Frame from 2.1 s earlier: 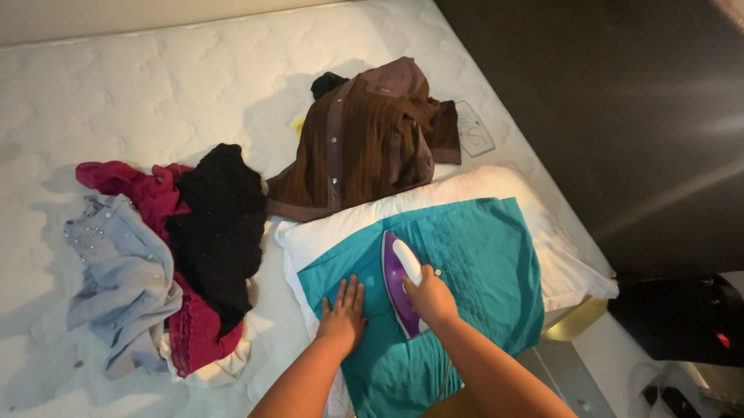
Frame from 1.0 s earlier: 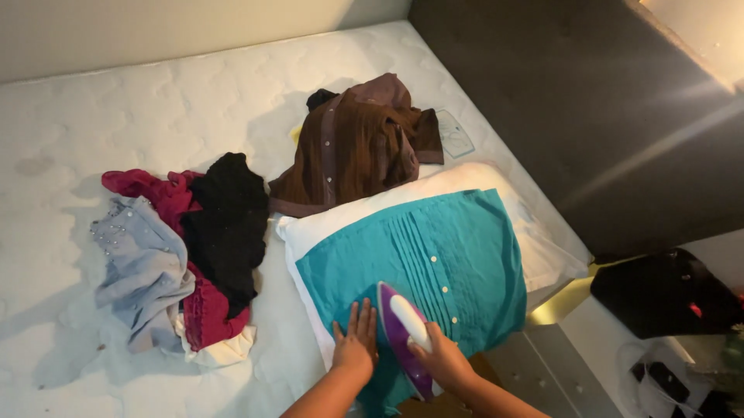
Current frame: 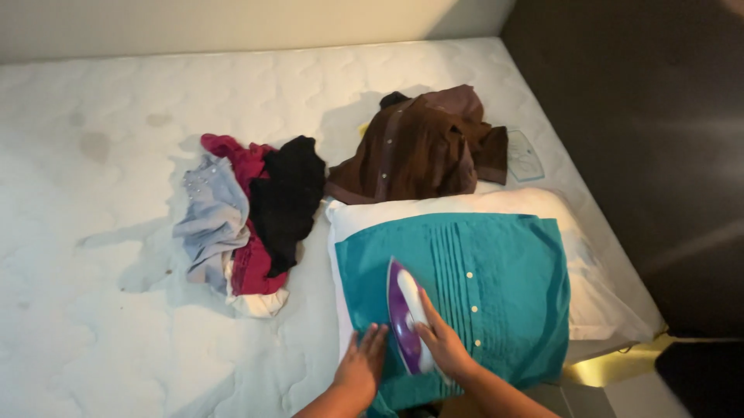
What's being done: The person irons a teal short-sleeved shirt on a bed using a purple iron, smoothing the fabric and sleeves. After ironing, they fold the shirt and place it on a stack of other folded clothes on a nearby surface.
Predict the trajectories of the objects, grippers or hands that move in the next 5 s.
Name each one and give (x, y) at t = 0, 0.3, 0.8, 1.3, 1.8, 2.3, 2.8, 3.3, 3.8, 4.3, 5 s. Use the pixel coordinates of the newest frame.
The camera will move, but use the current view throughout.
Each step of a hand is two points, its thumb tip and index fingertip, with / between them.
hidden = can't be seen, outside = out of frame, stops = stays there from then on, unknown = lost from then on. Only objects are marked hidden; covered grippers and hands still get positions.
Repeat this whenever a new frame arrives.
purple and white iron: (408, 316) (399, 320) (389, 313) (374, 288) (405, 334) (408, 288) (419, 347) (409, 292) (402, 283) (411, 333) (421, 280)
left hand: (373, 367)/(379, 336) (375, 370)/(379, 349) (369, 386)/(376, 353) (368, 382)/(377, 351) (376, 363)/(379, 346) (364, 355)/(374, 319) (364, 359)/(377, 327) (373, 372)/(384, 333) (370, 366)/(380, 330) (374, 360)/(384, 335) (377, 363)/(389, 325)
right hand: (414, 325)/(421, 290) (399, 331)/(403, 298) (394, 316)/(384, 289) (374, 292)/(368, 269) (415, 337)/(411, 308) (410, 281)/(410, 257) (424, 351)/(422, 323) (412, 291)/(412, 265) (405, 283)/(405, 258) (410, 350)/(411, 316) (422, 283)/(434, 252)

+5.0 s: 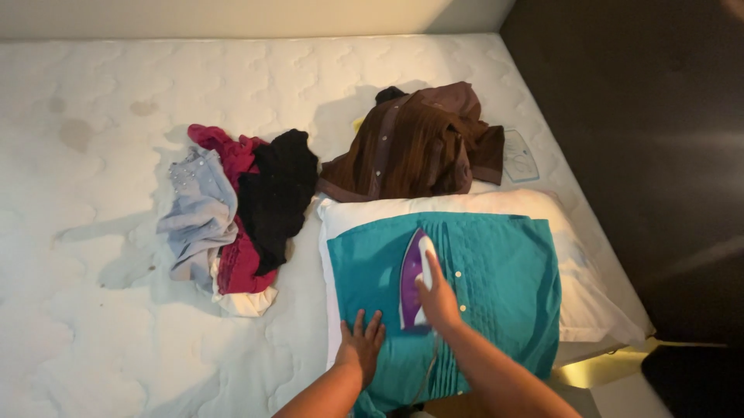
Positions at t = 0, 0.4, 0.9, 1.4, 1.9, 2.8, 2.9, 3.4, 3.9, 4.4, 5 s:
purple and white iron: (416, 279) (410, 315) (403, 270) (398, 300) (407, 328) (412, 321) (413, 316) (412, 297) (394, 288) (406, 336) (400, 329)
right hand: (417, 282)/(429, 251) (411, 323)/(417, 289) (401, 274)/(406, 243) (400, 307)/(396, 277) (407, 347)/(404, 313) (415, 330)/(428, 296) (418, 322)/(432, 291) (414, 301)/(424, 271) (392, 293)/(395, 264) (405, 350)/(403, 316) (400, 340)/(400, 307)

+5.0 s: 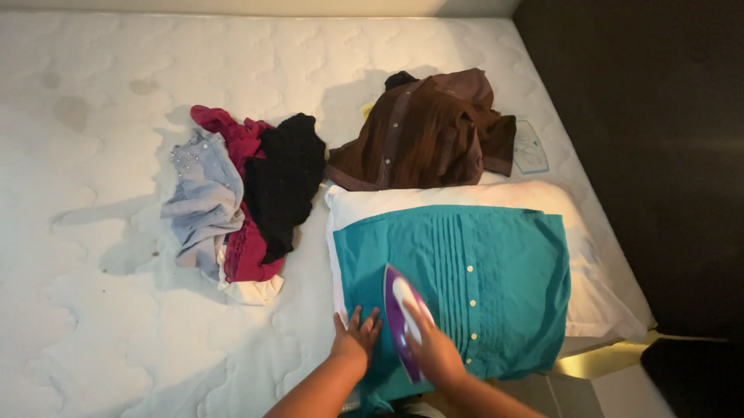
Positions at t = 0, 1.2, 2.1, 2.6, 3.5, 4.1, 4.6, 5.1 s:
purple and white iron: (408, 322) (395, 296) (419, 294) (413, 280) (426, 351) (541, 349) (665, 327) (696, 277)
teal short-sleeved shirt: (456, 293) (451, 291) (454, 292) (455, 289) (447, 288) (429, 253) stops
left hand: (367, 351)/(380, 320) (364, 349)/(376, 318) (361, 341)/(379, 309) (361, 357)/(374, 315) (356, 334)/(359, 326) (525, 350)/(520, 352) (604, 363)/(599, 347) (625, 299)/(615, 287)
right hand: (407, 333)/(408, 300) (392, 313)/(389, 279) (413, 305)/(416, 273) (415, 282)/(420, 252) (423, 347)/(423, 312) (518, 371)/(527, 353) (601, 367)/(612, 349) (625, 298)/(625, 287)

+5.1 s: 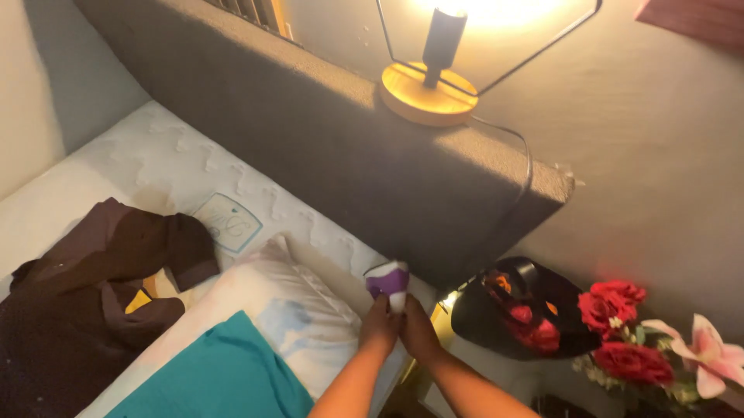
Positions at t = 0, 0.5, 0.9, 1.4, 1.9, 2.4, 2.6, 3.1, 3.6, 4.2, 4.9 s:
purple and white iron: (389, 284) (387, 291) (385, 299) stops
teal short-sleeved shirt: (223, 379) (223, 379) (206, 402) outside outside outside outside (124, 360) (225, 410) (204, 392) (236, 402)
left hand: (398, 308)/(389, 300) (395, 325)/(384, 310) (292, 371)/(305, 356) outside outside outside outside outside outside outside outside
right hand: (395, 311)/(393, 297) (395, 320)/(398, 299) (403, 370)/(404, 352) outside (193, 389)/(190, 385) outside (208, 392)/(210, 374) (208, 372)/(162, 358) outside/(332, 413) (290, 357)/(296, 330) (360, 346)/(355, 323)

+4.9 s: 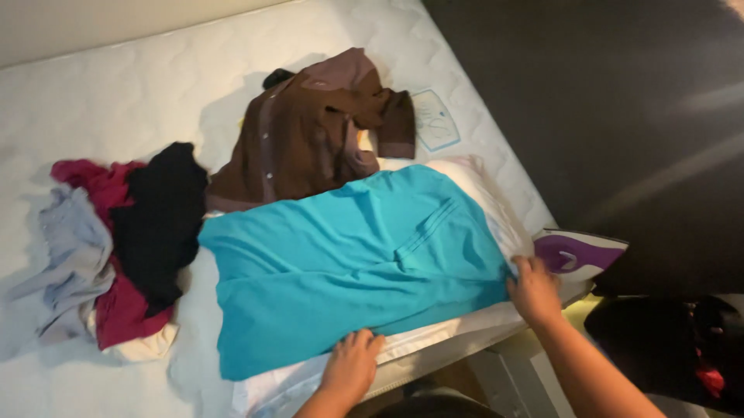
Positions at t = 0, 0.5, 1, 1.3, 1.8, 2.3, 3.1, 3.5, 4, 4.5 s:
teal short-sleeved shirt: (355, 267) (364, 265) (363, 267) (362, 268) (357, 267) (362, 264) (374, 286) (367, 291) (368, 295) (380, 290)
left hand: (371, 356)/(379, 337) (284, 359)/(290, 339) (257, 334)/(242, 335) (246, 356)/(233, 351) (306, 299)/(300, 277) (345, 211)/(328, 185) (339, 293)/(339, 284) (344, 313)/(347, 299) (297, 303)/(304, 295) (259, 364)/(260, 325)
right hand: (510, 281)/(516, 260) (376, 330)/(369, 325) (339, 349)/(329, 331) (331, 348)/(317, 329) (384, 277)/(379, 263) (423, 184)/(436, 166) (487, 263)/(488, 256) (377, 307)/(365, 295) (380, 304)/(365, 297) (398, 328)/(394, 326)

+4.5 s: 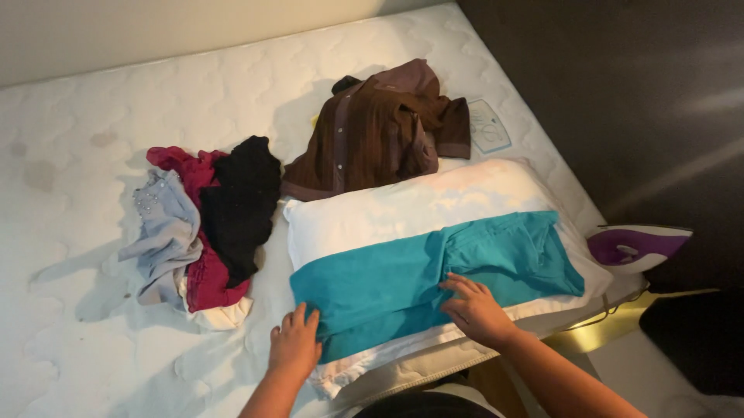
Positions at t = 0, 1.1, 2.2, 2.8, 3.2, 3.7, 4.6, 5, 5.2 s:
teal short-sleeved shirt: (430, 279) (411, 291) (421, 284) (431, 283) (425, 284) (448, 278) (462, 272) (457, 273) (489, 266)
left hand: (316, 346)/(316, 311) (436, 276)/(422, 269) (376, 319)/(366, 304) (305, 322)/(300, 330) (296, 323)/(293, 320) (407, 332)/(399, 307) (374, 304)/(371, 280) (377, 313)/(366, 298) (441, 319)/(437, 293)
right hand: (450, 313)/(445, 312) (514, 235)/(517, 227) (434, 331)/(415, 313) (381, 342)/(366, 320) (372, 339)/(363, 317) (390, 292)/(390, 281) (416, 295)/(401, 272) (412, 309)/(410, 282) (424, 294)/(421, 281)

